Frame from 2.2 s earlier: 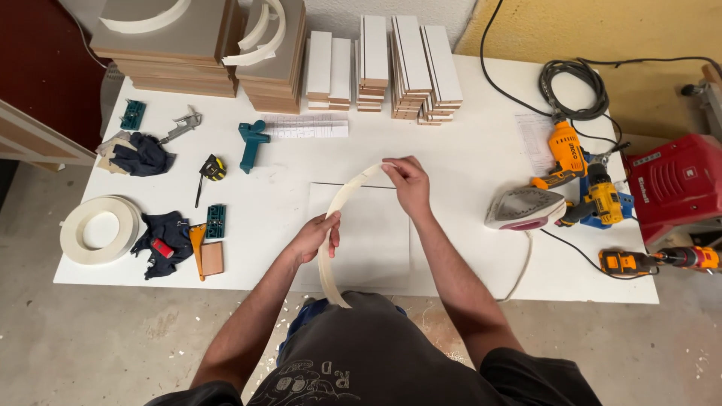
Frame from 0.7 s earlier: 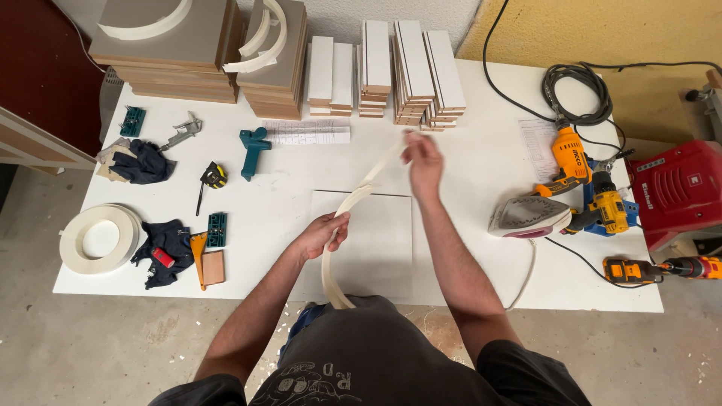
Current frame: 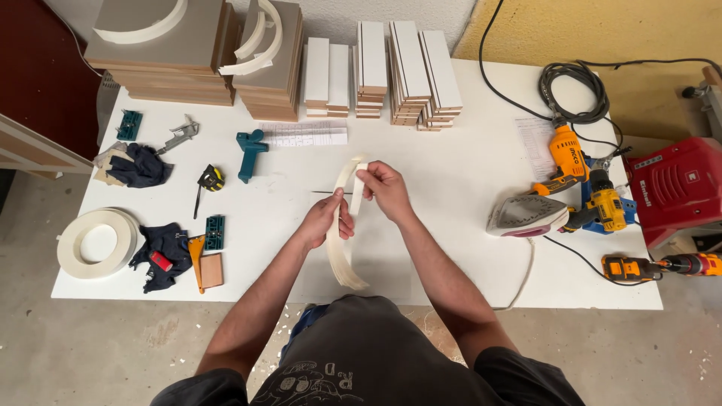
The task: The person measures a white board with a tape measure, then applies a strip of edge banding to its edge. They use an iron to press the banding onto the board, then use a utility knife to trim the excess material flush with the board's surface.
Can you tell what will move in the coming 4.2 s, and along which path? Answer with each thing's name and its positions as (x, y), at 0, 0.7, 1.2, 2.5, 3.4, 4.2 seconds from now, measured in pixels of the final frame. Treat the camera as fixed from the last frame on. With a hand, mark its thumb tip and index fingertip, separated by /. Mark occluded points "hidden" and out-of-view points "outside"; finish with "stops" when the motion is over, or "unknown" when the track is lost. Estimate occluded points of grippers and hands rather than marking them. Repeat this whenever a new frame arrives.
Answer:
white square board: (370, 248) (370, 248) (370, 248) (370, 248) (371, 231) (359, 251)
bunch of curved edge banding strips: (335, 220) (337, 229) (333, 202) (352, 213) (315, 165) (315, 165)
left hand: (342, 187)/(346, 212) (347, 194)/(350, 204) (345, 203)/(340, 207) (348, 224)/(350, 219) (304, 245)/(293, 239) (301, 304)/(296, 287)
right hand: (361, 172)/(363, 176) (351, 183)/(359, 175) (338, 264)/(337, 253) (403, 215)/(406, 208) (418, 228)/(416, 230) (413, 305)/(417, 294)

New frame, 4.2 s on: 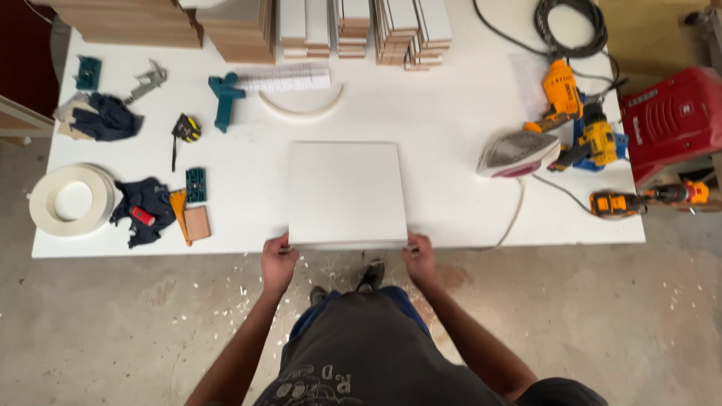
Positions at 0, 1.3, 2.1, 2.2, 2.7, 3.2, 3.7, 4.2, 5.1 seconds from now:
white square board: (346, 193) (372, 119) (382, 136) (383, 143) (363, 133) (344, 208) (357, 172) (355, 162) (358, 161)
left hand: (292, 253)/(286, 236) (291, 195)/(285, 164) (287, 201)/(279, 169) (292, 205)/(285, 174) (315, 164)/(302, 180) (260, 167)/(296, 172) (292, 182)/(285, 168) (292, 172)/(286, 163) (308, 178)/(295, 148)
right hand: (404, 249)/(408, 238) (461, 181)/(456, 157) (449, 178)/(455, 164) (445, 177)/(451, 166) (400, 231)/(401, 209) (395, 174)/(410, 142) (405, 158)/(424, 141) (397, 154)/(412, 138) (401, 165)/(426, 133)

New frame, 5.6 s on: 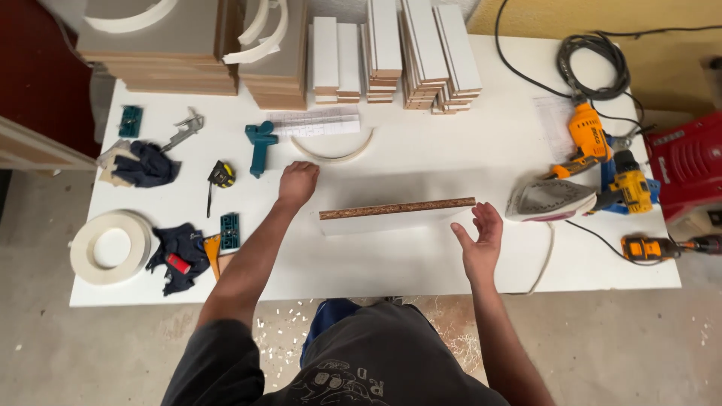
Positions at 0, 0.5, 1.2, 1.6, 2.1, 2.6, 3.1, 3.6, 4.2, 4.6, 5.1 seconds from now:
single white edge banding strip: hidden hidden (450, 278) (434, 272) (408, 213) (401, 212) (399, 210) (400, 211) (395, 207) (392, 207) (390, 203)
left hand: (317, 172)/(317, 169) (326, 156)/(325, 157) (385, 282)/(393, 282) (386, 283)/(389, 279) (331, 224)/(332, 216) (324, 220)/(322, 213) (324, 217)/(321, 213) (323, 219)/(321, 212) (307, 170)/(306, 178) (313, 132)/(313, 120) (321, 138)/(320, 117)
right hand: (450, 226)/(488, 204) (436, 269)/(451, 254) (483, 267)/(475, 259) (474, 262)/(474, 255) (481, 205)/(480, 198) (478, 203)/(473, 199) (474, 201)/(471, 198) stops

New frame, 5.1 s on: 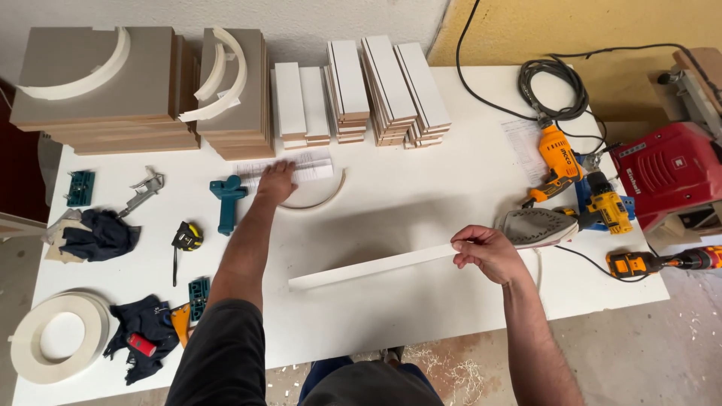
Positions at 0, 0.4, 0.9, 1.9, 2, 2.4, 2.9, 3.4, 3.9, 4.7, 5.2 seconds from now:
single white edge banding strip: (375, 265) (375, 267) (374, 266) (296, 283) (297, 283) (298, 283) (310, 284) stops
folded printed paper sheet: (293, 169) (288, 166) (287, 166) (433, 292) (438, 297) (442, 293) (447, 295) (435, 305) (444, 291) (487, 282) (481, 289)
white and purple clothes iron: (539, 227) (539, 227) (539, 227) (539, 227) (539, 227) (539, 227) (539, 227) (539, 227) (539, 227) (537, 234) (511, 247)
left hand: (297, 185)/(293, 163) (293, 175)/(294, 175) (276, 169)/(276, 166) (408, 298)/(405, 264) (412, 299)/(404, 269) (388, 274)/(395, 272) (405, 275)/(412, 272) (338, 295)/(348, 289) (391, 275)/(392, 262) (420, 269)/(424, 264) (419, 269)/(420, 263)
right hand: (457, 247)/(455, 244) (457, 248)/(455, 244) (456, 246)/(454, 243) (457, 246)/(455, 242) (458, 245)/(457, 240) (458, 245)/(461, 240) (456, 268)/(457, 265) (458, 263)/(457, 263) (454, 261)/(455, 256) (539, 254)/(555, 238) (511, 258)/(522, 243)

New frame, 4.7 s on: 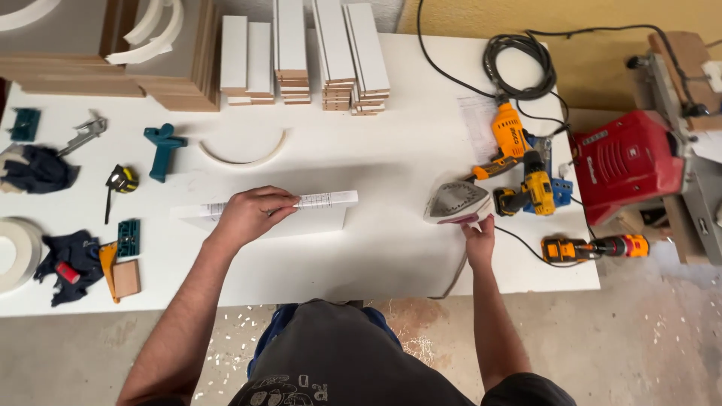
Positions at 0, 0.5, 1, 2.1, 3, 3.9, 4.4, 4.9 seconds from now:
folded printed paper sheet: (288, 203) (288, 201) (286, 199) (263, 209) (221, 216) (267, 212) (245, 212) (230, 214)
white and purple clothes iron: (459, 203) (412, 207) (351, 201) (322, 199) (248, 209) (341, 204) (289, 204) (252, 208)
left hand: (292, 209)/(296, 204) (291, 209)/(293, 203) (293, 207)/(294, 200) (212, 218)/(212, 215) (197, 222)/(197, 217) (197, 221)/(197, 217) (199, 221)/(196, 217) (211, 229)/(205, 226)
right hand: (461, 223)/(478, 209) (411, 217)/(427, 205) (343, 187)/(373, 173) (310, 187)/(341, 173) (233, 197)/(268, 178) (329, 189)/(361, 175) (275, 192)/(308, 175) (234, 195)/(268, 177)

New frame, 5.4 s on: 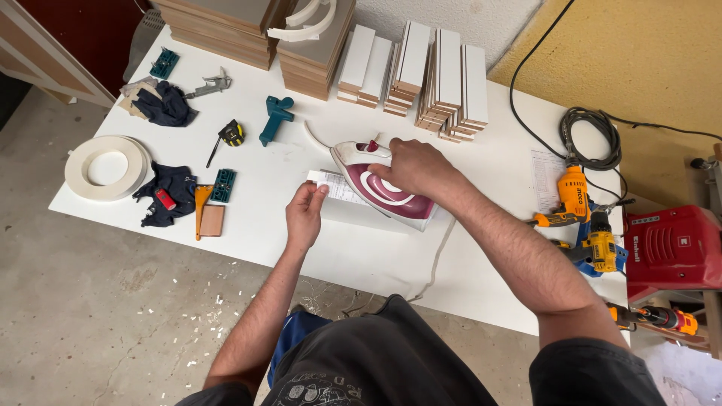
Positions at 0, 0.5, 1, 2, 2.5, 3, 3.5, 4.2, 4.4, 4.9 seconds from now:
folded printed paper sheet: (341, 188) (324, 185) (324, 186) (324, 188) (325, 188) (326, 187) (341, 191) (304, 191) (313, 187) (361, 194)
white and purple clothes iron: (384, 182) (363, 178) (327, 174) (370, 187) (324, 178) (365, 184) (397, 190) (330, 177) (348, 179) (419, 196)
left hand: (324, 187)/(324, 192) (301, 192)/(309, 189) (320, 194)/(317, 182) (317, 194)/(315, 184) (317, 196)/(316, 187) (317, 193)/(316, 184) (316, 193)/(314, 184) (299, 201)/(304, 198) (310, 196)/(312, 196) (341, 197)/(344, 201)
right hand: (373, 167)/(398, 159) (352, 164)/(377, 154) (308, 158)/(333, 148) (358, 175)/(384, 164) (310, 164)/(336, 154) (353, 172)/(381, 160) (388, 177)/(414, 170) (317, 166)/(341, 153) (335, 168)/(359, 155) (411, 185)/(433, 174)

